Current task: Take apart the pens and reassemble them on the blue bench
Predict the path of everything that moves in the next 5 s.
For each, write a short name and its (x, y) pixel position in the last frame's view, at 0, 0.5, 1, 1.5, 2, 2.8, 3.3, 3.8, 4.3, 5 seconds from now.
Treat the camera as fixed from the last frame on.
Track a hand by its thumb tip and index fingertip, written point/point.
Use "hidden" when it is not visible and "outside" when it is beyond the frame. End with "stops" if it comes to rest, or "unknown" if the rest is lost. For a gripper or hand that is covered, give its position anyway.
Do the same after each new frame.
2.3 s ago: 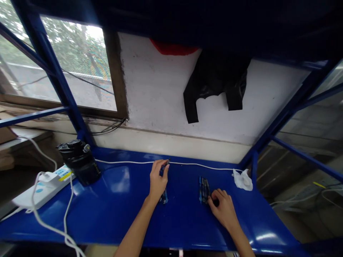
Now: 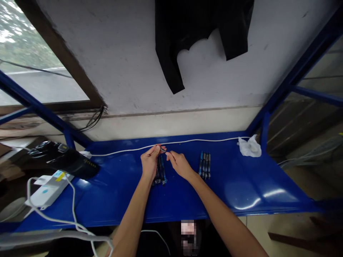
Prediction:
black retractable pen: (163, 151) (164, 149) (164, 149) (164, 149) (168, 150) (161, 147) (158, 146) (159, 146) (159, 148) (165, 151)
left hand: (160, 146)/(161, 145) (162, 147)/(163, 142) (164, 147)/(162, 145) (163, 147)/(160, 147) (165, 148)/(161, 150) (155, 145)/(153, 146) (152, 144)/(151, 144) (158, 146)/(158, 144) (164, 147)/(164, 147) (169, 151)/(169, 150)
right hand: (167, 154)/(167, 161) (168, 153)/(167, 157) (169, 153)/(168, 157) (168, 154)/(166, 155) (169, 153)/(169, 154) (172, 151)/(168, 151) (171, 152)/(168, 151) (171, 152)/(167, 151) (170, 153)/(171, 150) (170, 154)/(172, 152)

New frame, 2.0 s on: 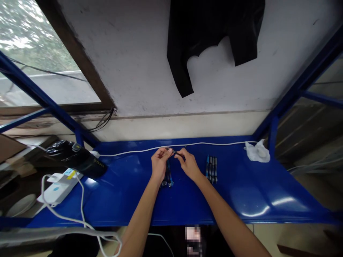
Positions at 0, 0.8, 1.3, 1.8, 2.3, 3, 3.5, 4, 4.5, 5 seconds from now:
black retractable pen: (175, 153) (168, 149) (165, 148) (166, 148) (166, 150) (172, 153) (175, 153) stops
left hand: (172, 150)/(169, 152) (162, 147)/(161, 148) (160, 146)/(158, 146) (166, 148)/(165, 146) (171, 149)/(171, 149) (177, 153)/(176, 152) (180, 156)/(178, 154) (179, 154)/(180, 151) (178, 153)/(176, 152) (177, 153)/(176, 152)

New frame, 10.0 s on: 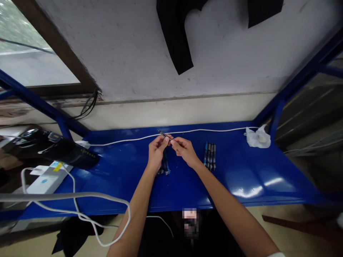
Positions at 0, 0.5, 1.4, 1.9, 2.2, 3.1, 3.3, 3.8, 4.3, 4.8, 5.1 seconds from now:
black retractable pen: (168, 137) (166, 139) (187, 138) (196, 142) (196, 143) (206, 140) (224, 147) hidden hidden hidden hidden
black retractable pen: hidden hidden hidden hidden hidden hidden hidden (156, 161) (153, 160) (158, 157) (162, 157)
left hand: (169, 138)/(171, 137) (165, 136)/(166, 136) (153, 133)/(161, 132) (152, 133)/(161, 135) (154, 133)/(162, 136) (170, 139)/(170, 141) (175, 144)/(175, 142) (157, 157)/(154, 153) (153, 157)/(151, 154) (156, 157)/(157, 148) (160, 160)/(165, 153)
right hand: (172, 141)/(172, 146) (170, 143)/(170, 146) (192, 128)/(189, 133) (209, 128)/(202, 144) (208, 129)/(202, 144) (215, 131)/(201, 135) (218, 150)/(216, 141) (209, 164)/(215, 145) (211, 162)/(216, 144) (211, 162)/(216, 144) (213, 160)/(216, 143)

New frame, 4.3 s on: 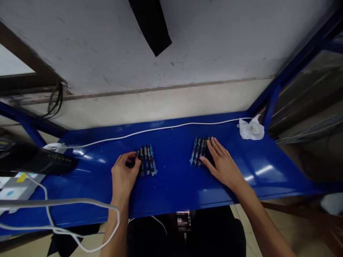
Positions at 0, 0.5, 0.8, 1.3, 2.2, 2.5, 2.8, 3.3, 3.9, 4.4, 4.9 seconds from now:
black retractable pen: (138, 160) (140, 159) (144, 159) (161, 138) (157, 130) (157, 130) (157, 131) (156, 130) stops
left hand: (138, 157)/(136, 153) (138, 158)/(138, 149) (142, 162)/(147, 154) (160, 136)/(156, 129) (152, 123)/(157, 123) (153, 124)/(156, 123) (154, 124)/(156, 123) (154, 124)/(156, 126) (155, 125)/(156, 124) (157, 126)/(156, 127) (155, 125)/(155, 126)
right hand: (201, 159)/(207, 139) (202, 159)/(207, 139) (203, 157)/(207, 138) (194, 149)/(192, 135) (158, 136)/(159, 136) (158, 136)/(161, 136) (158, 136)/(163, 133) (158, 135)/(163, 135) (161, 133)/(165, 134) stops

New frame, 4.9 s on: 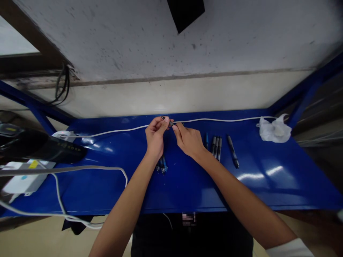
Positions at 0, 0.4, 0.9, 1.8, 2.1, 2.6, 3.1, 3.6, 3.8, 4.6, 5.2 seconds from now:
black retractable pen: (170, 122) (170, 123) (170, 123) (171, 123) (170, 123) (170, 123) (171, 121) (171, 122) (171, 122) (154, 118) (155, 118)
left hand: (169, 119)/(168, 120) (169, 118)/(165, 125) (169, 118)/(166, 124) (170, 119)/(167, 123) (171, 119)/(167, 124) (170, 119)/(167, 124) (170, 120)/(170, 116) (169, 119)/(169, 120) (170, 119)/(169, 119) (146, 112)/(148, 111) (150, 113)/(151, 112)

